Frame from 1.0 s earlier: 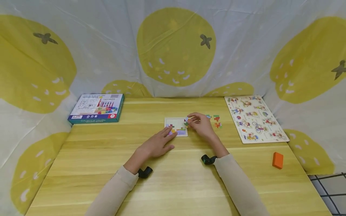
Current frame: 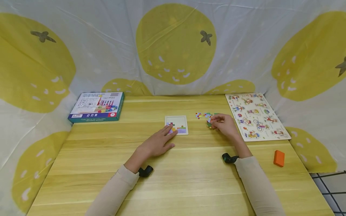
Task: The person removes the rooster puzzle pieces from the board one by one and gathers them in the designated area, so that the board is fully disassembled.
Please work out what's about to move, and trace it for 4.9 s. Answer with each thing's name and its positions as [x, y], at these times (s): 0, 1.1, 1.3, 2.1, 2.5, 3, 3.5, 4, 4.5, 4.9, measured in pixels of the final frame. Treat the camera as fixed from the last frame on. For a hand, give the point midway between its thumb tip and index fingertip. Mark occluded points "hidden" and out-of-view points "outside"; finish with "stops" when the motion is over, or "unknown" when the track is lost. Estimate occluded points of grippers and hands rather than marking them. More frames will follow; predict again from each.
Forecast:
right hand: [208, 121] [207, 122] [207, 121] [194, 118] [182, 121] [174, 122] [170, 122] stops

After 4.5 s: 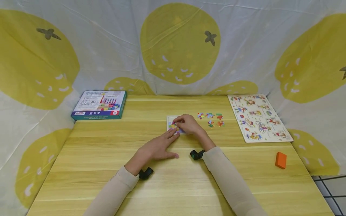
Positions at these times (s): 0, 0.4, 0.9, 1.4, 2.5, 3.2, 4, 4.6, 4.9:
blue, yellow and red puzzle piece: [171, 124] [172, 124] [172, 124] [181, 121] [201, 123] [200, 123] hidden hidden hidden
right hand: [171, 123] [171, 123] [171, 123] [180, 119] [200, 122] [199, 122] [189, 124] [183, 125] [181, 127]

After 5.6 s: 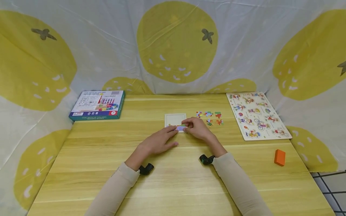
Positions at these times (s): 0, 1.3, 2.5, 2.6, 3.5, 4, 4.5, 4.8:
purple corner puzzle piece with green tab: [182, 128] [181, 128] [216, 130] [218, 131] [223, 132] stops
right hand: [179, 126] [180, 125] [214, 128] [216, 129] [222, 130] [222, 130] [210, 122] [196, 120]

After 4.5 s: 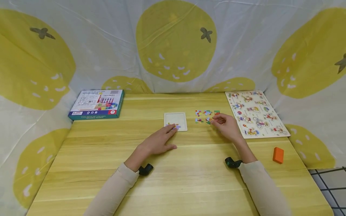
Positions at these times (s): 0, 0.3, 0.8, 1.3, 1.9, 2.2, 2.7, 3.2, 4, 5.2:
orange and purple puzzle piece: [177, 126] [177, 126] [177, 126] [177, 126] [174, 127] [175, 127] [174, 127] [174, 127] [176, 125] [209, 126]
right hand: [209, 121] [196, 119] [182, 120] [177, 123] [174, 125] [174, 126] [174, 127] [174, 127] [175, 127] [208, 124]

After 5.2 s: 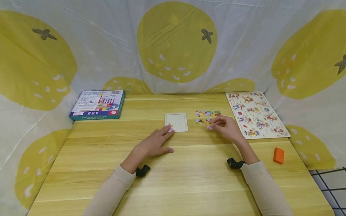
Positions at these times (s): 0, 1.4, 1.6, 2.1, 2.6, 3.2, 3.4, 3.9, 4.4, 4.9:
right hand: [209, 125] [209, 126] [205, 125] [189, 123] [177, 124] [170, 124] [168, 124] stops

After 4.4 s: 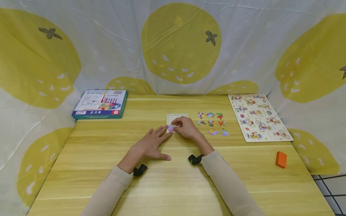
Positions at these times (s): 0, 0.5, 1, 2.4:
pink-purple corner puzzle piece: [171, 128] [171, 128] [176, 125] [202, 131]
right hand: [169, 126] [169, 125] [174, 124] [200, 130]

